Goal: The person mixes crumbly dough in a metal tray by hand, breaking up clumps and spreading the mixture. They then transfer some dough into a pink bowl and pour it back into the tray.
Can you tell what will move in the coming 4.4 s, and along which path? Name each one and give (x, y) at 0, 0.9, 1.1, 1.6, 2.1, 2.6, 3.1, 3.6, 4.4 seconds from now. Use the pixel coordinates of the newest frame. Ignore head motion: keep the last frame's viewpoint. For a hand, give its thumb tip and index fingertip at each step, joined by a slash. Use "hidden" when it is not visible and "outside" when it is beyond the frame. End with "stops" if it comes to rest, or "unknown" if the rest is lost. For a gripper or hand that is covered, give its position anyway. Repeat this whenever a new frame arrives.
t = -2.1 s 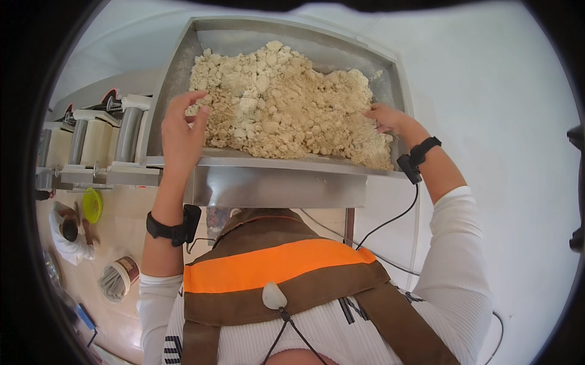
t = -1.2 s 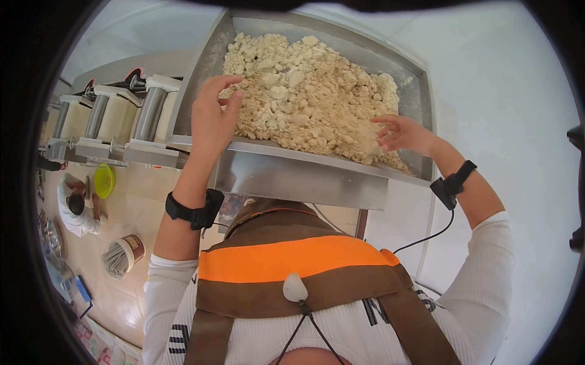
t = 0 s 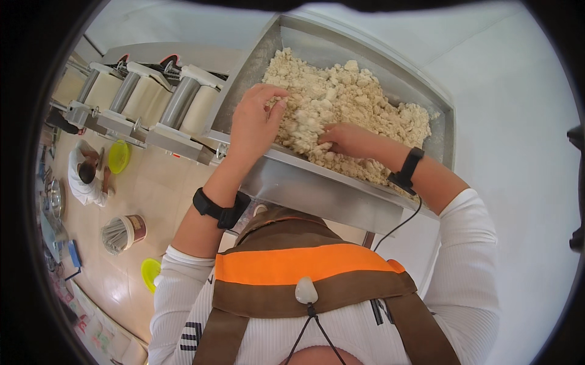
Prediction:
left hand: (281, 100)/(285, 94) (281, 103)/(284, 96) (281, 103)/(286, 96) (291, 104)/(293, 99) (295, 104)/(298, 100) (288, 104)/(292, 99) (286, 105)/(288, 100) stops
right hand: (332, 149)/(323, 144) (362, 97)/(365, 77) (340, 96)/(350, 84) (373, 156)/(369, 140) (393, 154)/(384, 147) (367, 130)/(363, 122) (365, 164)/(351, 147) (384, 125)/(378, 112) (371, 173)/(361, 165)

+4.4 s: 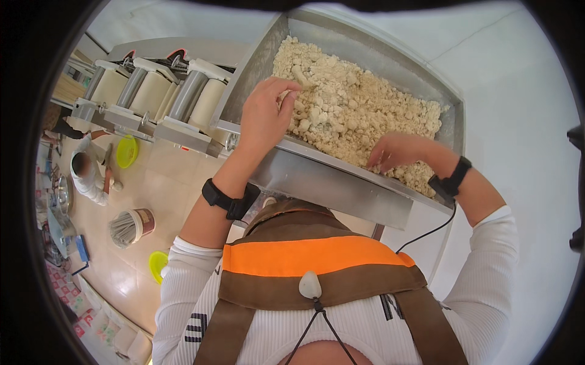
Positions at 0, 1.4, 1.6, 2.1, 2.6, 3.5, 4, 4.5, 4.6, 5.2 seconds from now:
crumbly dough pile: (352, 111) (349, 117) (349, 113) (343, 115) (347, 110) (361, 112) (369, 116) (369, 116) (368, 118) (362, 117)
left hand: (293, 94)/(295, 89) (291, 94)/(294, 90) (290, 94)/(295, 89) (270, 82)/(271, 74) (298, 88)/(292, 74) (277, 87)/(288, 82) (282, 89)/(285, 85) (283, 88)/(284, 84) (284, 87)/(285, 84) (285, 96)/(285, 88)
right hand: (381, 165)/(371, 157) (361, 98)/(374, 82) (359, 132)/(370, 117) (320, 76)/(315, 63) (309, 91)/(298, 66) (361, 105)/(355, 99) (440, 106)/(440, 106) (434, 147)/(437, 131) (426, 160)/(430, 140) (412, 186)/(413, 162)

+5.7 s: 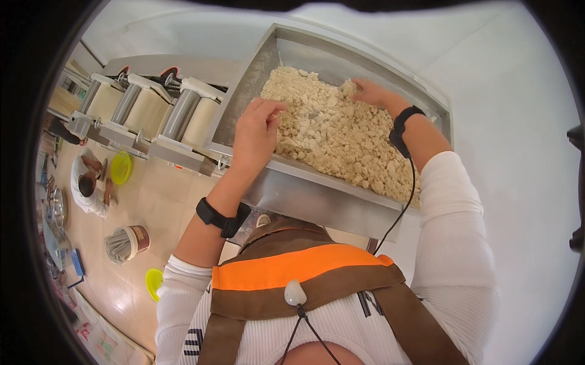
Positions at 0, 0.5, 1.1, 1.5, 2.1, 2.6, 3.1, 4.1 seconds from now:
left hand: (275, 120)/(283, 108) (274, 116)/(282, 104) (274, 113)/(280, 106) (274, 116)/(278, 110) (281, 115)/(279, 110) (281, 112)/(273, 110) (269, 107)/(271, 97) (280, 120)/(270, 123)
right hand: (348, 99)/(351, 81) (355, 163)/(354, 144) (361, 138)/(357, 130) (355, 124)/(348, 111) (419, 202)/(415, 202) (408, 183)/(412, 179) (409, 179)/(414, 170) (435, 174)/(434, 163)

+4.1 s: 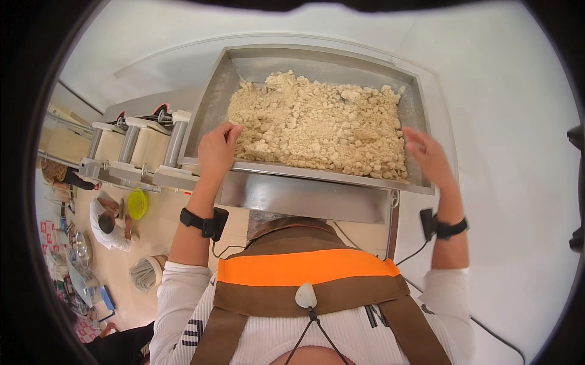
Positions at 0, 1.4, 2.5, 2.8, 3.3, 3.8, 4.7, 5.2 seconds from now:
crumbly dough pile: (318, 126) (309, 126) (292, 126) (295, 131) (326, 126) (324, 127) (314, 126) (307, 126)
left hand: (240, 127)/(234, 132) (243, 128)/(237, 131) (243, 128)/(241, 127) (255, 101)/(251, 88) (321, 157)/(344, 154) (297, 140)/(314, 135) (251, 116)/(250, 97) (221, 137)/(220, 134)
right hand: (408, 141)/(406, 131) (340, 138)/(336, 113) (333, 155)/(315, 133) (359, 149)/(357, 141) (394, 154)/(396, 152) (394, 153)/(395, 152) (392, 155)/(393, 155) (393, 158)/(397, 159)

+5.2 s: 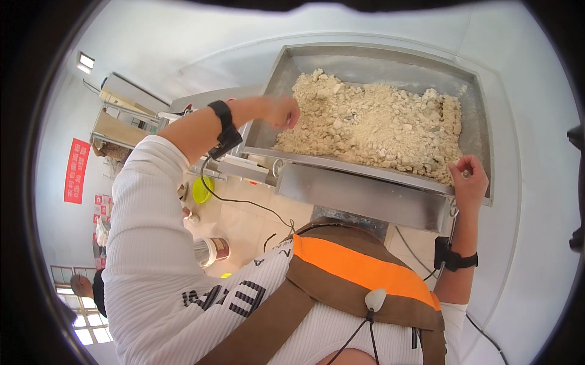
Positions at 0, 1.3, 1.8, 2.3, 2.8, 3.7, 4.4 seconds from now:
left hand: (284, 131)/(283, 128) (284, 193)/(283, 192) (267, 245)/(269, 236) (282, 271)/(281, 270) (283, 300)/(281, 298) (315, 271)/(318, 265) (403, 266)/(400, 263)
right hand: (454, 164)/(459, 166) (450, 195)/(456, 186) (441, 192)/(451, 186) (471, 177)/(478, 171) (481, 130)/(484, 123) (490, 210)/(492, 209) (477, 208)/(477, 206)

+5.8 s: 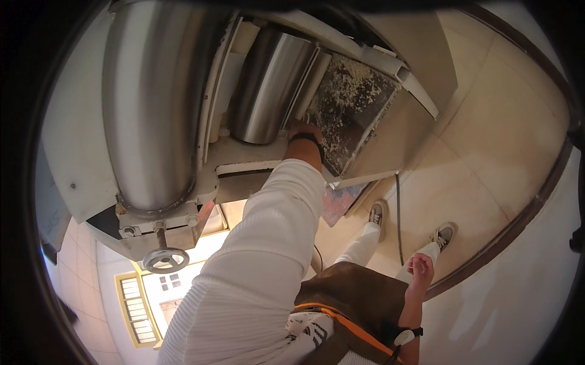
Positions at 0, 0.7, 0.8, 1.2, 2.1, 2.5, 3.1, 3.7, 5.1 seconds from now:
bunch of noodle dough scraps: (342, 96) (343, 92) (345, 95) (346, 102) (346, 102) (346, 102) (345, 103) (353, 96) (405, 104)
left hand: (308, 140)/(304, 135) (344, 115)/(338, 102) (346, 114)/(336, 98) (330, 132)/(315, 129) (321, 127)/(317, 129) (323, 129)/(319, 131) (329, 133)/(322, 125) (326, 114)/(320, 120) (394, 102)/(402, 99)
right hand: (417, 257)/(417, 256) (419, 258)/(419, 256) (421, 259)/(420, 257) (421, 259)/(420, 257) (425, 261)/(424, 259) (427, 261)/(426, 260) (428, 262)/(427, 261) (427, 256)/(426, 255) (415, 99)/(408, 86)

